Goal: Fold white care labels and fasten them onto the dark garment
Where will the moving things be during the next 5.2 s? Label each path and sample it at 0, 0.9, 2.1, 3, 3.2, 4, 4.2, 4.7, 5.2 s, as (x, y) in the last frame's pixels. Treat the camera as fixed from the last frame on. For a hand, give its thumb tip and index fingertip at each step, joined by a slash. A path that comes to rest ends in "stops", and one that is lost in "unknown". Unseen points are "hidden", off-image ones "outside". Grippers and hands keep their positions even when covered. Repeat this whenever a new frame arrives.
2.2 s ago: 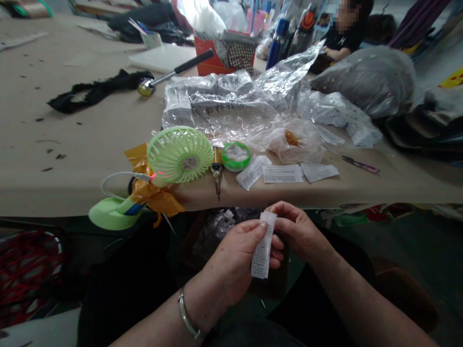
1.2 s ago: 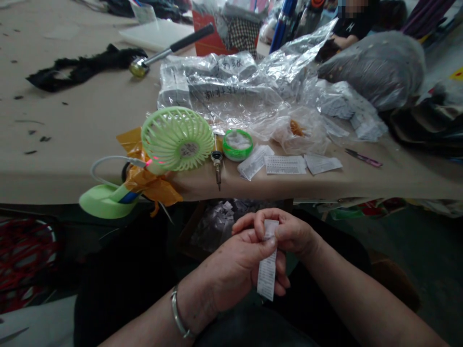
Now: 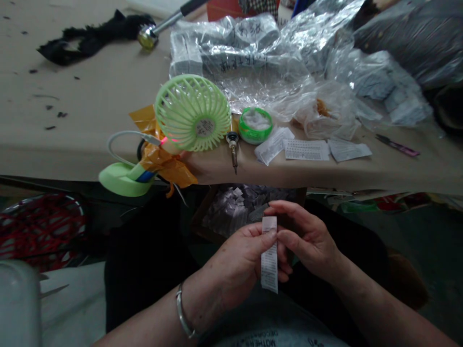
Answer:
stack of white care labels: (269, 255) (257, 226) (234, 193) (234, 186) (234, 186) (231, 189) hidden hidden hidden
white care label: hidden hidden hidden hidden hidden (270, 147) (269, 157) (270, 183) (269, 198)
left hand: (279, 228)/(285, 238) (261, 210)/(268, 210) (237, 196)/(244, 196) (229, 180)/(235, 183) (229, 178)/(236, 183) (234, 196)/(237, 188) (241, 198)/(246, 197) (278, 177)/(280, 178) (275, 184)/(280, 186)
right hand: (279, 234)/(272, 204) (258, 260)/(273, 208) (242, 189)/(243, 195) (240, 177)/(240, 183) (240, 176)/(239, 182) (269, 170)/(265, 157) (272, 170)/(264, 166) (287, 196)/(276, 192) (303, 168)/(296, 166)

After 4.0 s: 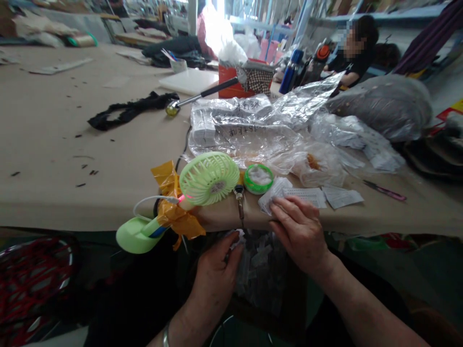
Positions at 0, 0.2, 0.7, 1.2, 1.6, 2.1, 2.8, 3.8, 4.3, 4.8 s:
white care label: (273, 198) (273, 207) (277, 235) (276, 249) (286, 255) (281, 254) (286, 256) (279, 263) (291, 291) (277, 281)
white care label: hidden hidden hidden (296, 211) (289, 251) (281, 254) (286, 256) (279, 263) (291, 291) (277, 281)
white care label: hidden hidden hidden hidden hidden hidden (342, 218) (277, 263) (291, 291) (277, 281)
left hand: (241, 247)/(244, 237) (249, 249)/(253, 248) (283, 228)/(286, 229) (281, 233)/(286, 235) (295, 236)/(301, 237) (293, 238)/(294, 240) (292, 241)/(296, 244) (289, 244)/(292, 248) (299, 268)/(307, 283) (287, 259)/(293, 272)
right hand: (275, 220)/(270, 208) (278, 220)/(270, 216) (294, 249)/(284, 245) (306, 217)/(299, 215) (298, 260)/(291, 263) (321, 234)/(321, 217) (343, 235)/(338, 229) (293, 281)/(288, 267) (300, 280)/(284, 263) (287, 261)/(277, 240)

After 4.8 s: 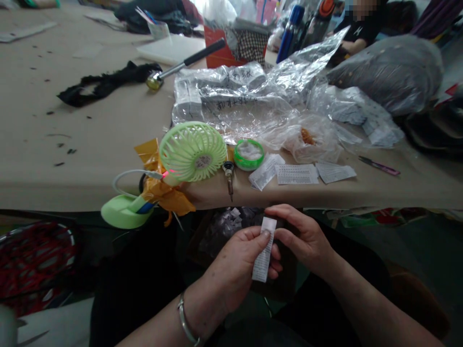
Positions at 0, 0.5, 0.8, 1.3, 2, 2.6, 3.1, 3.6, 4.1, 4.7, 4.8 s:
white care label: (264, 250) (250, 249) (240, 241) (231, 217) (230, 212) (229, 212) hidden hidden hidden hidden hidden
white care label: (264, 250) (250, 249) (240, 241) (231, 217) (230, 212) hidden hidden hidden hidden hidden hidden
white care label: (264, 250) (250, 249) (240, 241) (231, 217) (230, 212) hidden hidden hidden hidden hidden hidden
white care label: hidden hidden hidden hidden hidden hidden (268, 191) (265, 223) (270, 224) (273, 226) (275, 226)
white care label: hidden hidden hidden hidden hidden hidden hidden hidden (283, 210) (274, 226) (275, 226)
left hand: (274, 231)/(280, 242) (258, 226)/(265, 234) (247, 224)/(255, 234) (227, 210)/(234, 213) (227, 205)/(234, 210) (227, 218)/(231, 211) (257, 208)/(265, 215) (275, 206)/(279, 210) (280, 206)/(285, 209) (289, 211)/(288, 213) (288, 212)/(287, 215)
right hand: (274, 232)/(266, 214) (260, 220)/(258, 220) (245, 217)/(247, 222) (237, 210)/(236, 215) (237, 202)/(236, 208) (262, 198)/(258, 190) (274, 206)/(265, 204) (289, 195)/(287, 179) (290, 217)/(282, 218) (296, 226)/(290, 218) (315, 206)/(316, 188)

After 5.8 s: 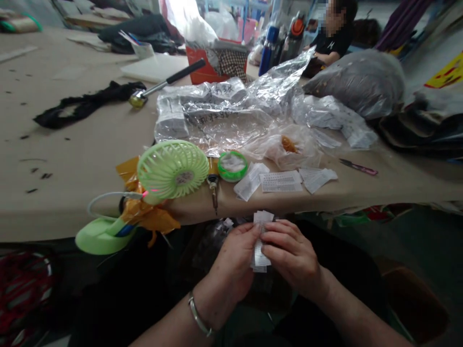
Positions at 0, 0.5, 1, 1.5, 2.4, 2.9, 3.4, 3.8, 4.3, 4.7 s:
white care label: (260, 245) (254, 242) (265, 263) (259, 257) (239, 256) (220, 230) (218, 225) (217, 223) hidden hidden
white care label: (260, 245) (254, 242) (265, 263) (259, 257) (239, 256) (220, 230) (218, 225) (217, 223) hidden hidden
white care label: (263, 239) (254, 242) (265, 263) (259, 257) (239, 256) (220, 230) (218, 225) (217, 223) hidden hidden
left hand: (270, 224)/(272, 227) (263, 223)/(266, 225) (274, 239)/(282, 254) (269, 239)/(275, 251) (246, 235)/(253, 250) (216, 228)/(223, 229) (213, 221)/(220, 224) (213, 218)/(219, 222) (215, 230)/(219, 222) (217, 234)/(223, 233)
right hand: (274, 254)/(265, 253) (263, 254)/(251, 255) (279, 249)/(259, 229) (268, 240)/(259, 218) (244, 228)/(247, 232) (225, 225)/(224, 230) (223, 219)/(222, 225) (222, 217)/(221, 222) (234, 195)/(229, 190) (250, 180)/(249, 178)

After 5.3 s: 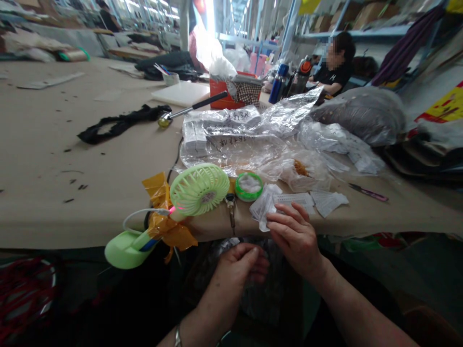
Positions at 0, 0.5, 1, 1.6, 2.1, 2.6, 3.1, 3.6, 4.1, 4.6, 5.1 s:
white care label: (266, 214) (270, 224) (275, 264) (273, 274) (288, 275) (287, 279) (287, 280) (281, 280) (284, 294) (285, 302) (272, 299)
white care label: hidden hidden hidden (289, 217) (287, 271) (287, 279) (287, 280) (281, 280) (284, 294) (285, 302) (272, 299)
white care label: hidden hidden hidden hidden hidden hidden (336, 216) (282, 279) (284, 294) (285, 302) (272, 299)
left hand: (262, 248)/(265, 254) (269, 226)/(272, 227) (280, 241)/(287, 247) (282, 253)/(285, 255) (289, 249)/(299, 251) (295, 258)/(296, 261) (295, 258)/(298, 263) (290, 259)/(292, 262) (293, 271)/(302, 285) (297, 283)/(304, 302) (288, 280)/(291, 289)
right hand: (274, 229)/(267, 230) (278, 237)/(269, 238) (290, 282)/(280, 286) (298, 222)/(293, 217) (292, 280)/(287, 280) (325, 228)/(328, 209) (339, 234)/(333, 227) (290, 293)/(281, 293) (299, 279)/(287, 255) (299, 293)/(280, 277) (280, 281)/(270, 259)

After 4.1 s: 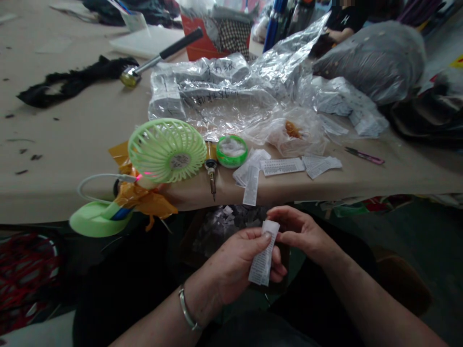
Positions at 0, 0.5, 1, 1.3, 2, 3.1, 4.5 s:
white care label: (264, 254) (264, 260) (252, 258) (241, 258) (214, 220) (214, 214) hidden
white care label: (264, 254) (264, 260) (252, 258) (241, 258) (214, 220) (214, 214) hidden
white care label: (264, 254) (264, 260) (252, 258) (241, 258) (214, 220) (214, 214) hidden
white care label: (251, 185) (251, 185) (251, 185) (251, 185) (251, 185) (251, 185) (247, 219)
left hand: (274, 233)/(282, 245) (276, 244)/(283, 259) (269, 241)/(271, 249) (253, 236)/(257, 249) (213, 223)/(220, 222) (208, 206)/(216, 210) (252, 203)/(254, 205)
right hand: (279, 240)/(270, 220) (277, 252)/(261, 239) (261, 243)/(252, 224) (250, 231)/(247, 229) (220, 217)/(220, 222) (219, 204)/(219, 209) (262, 233)/(253, 223)

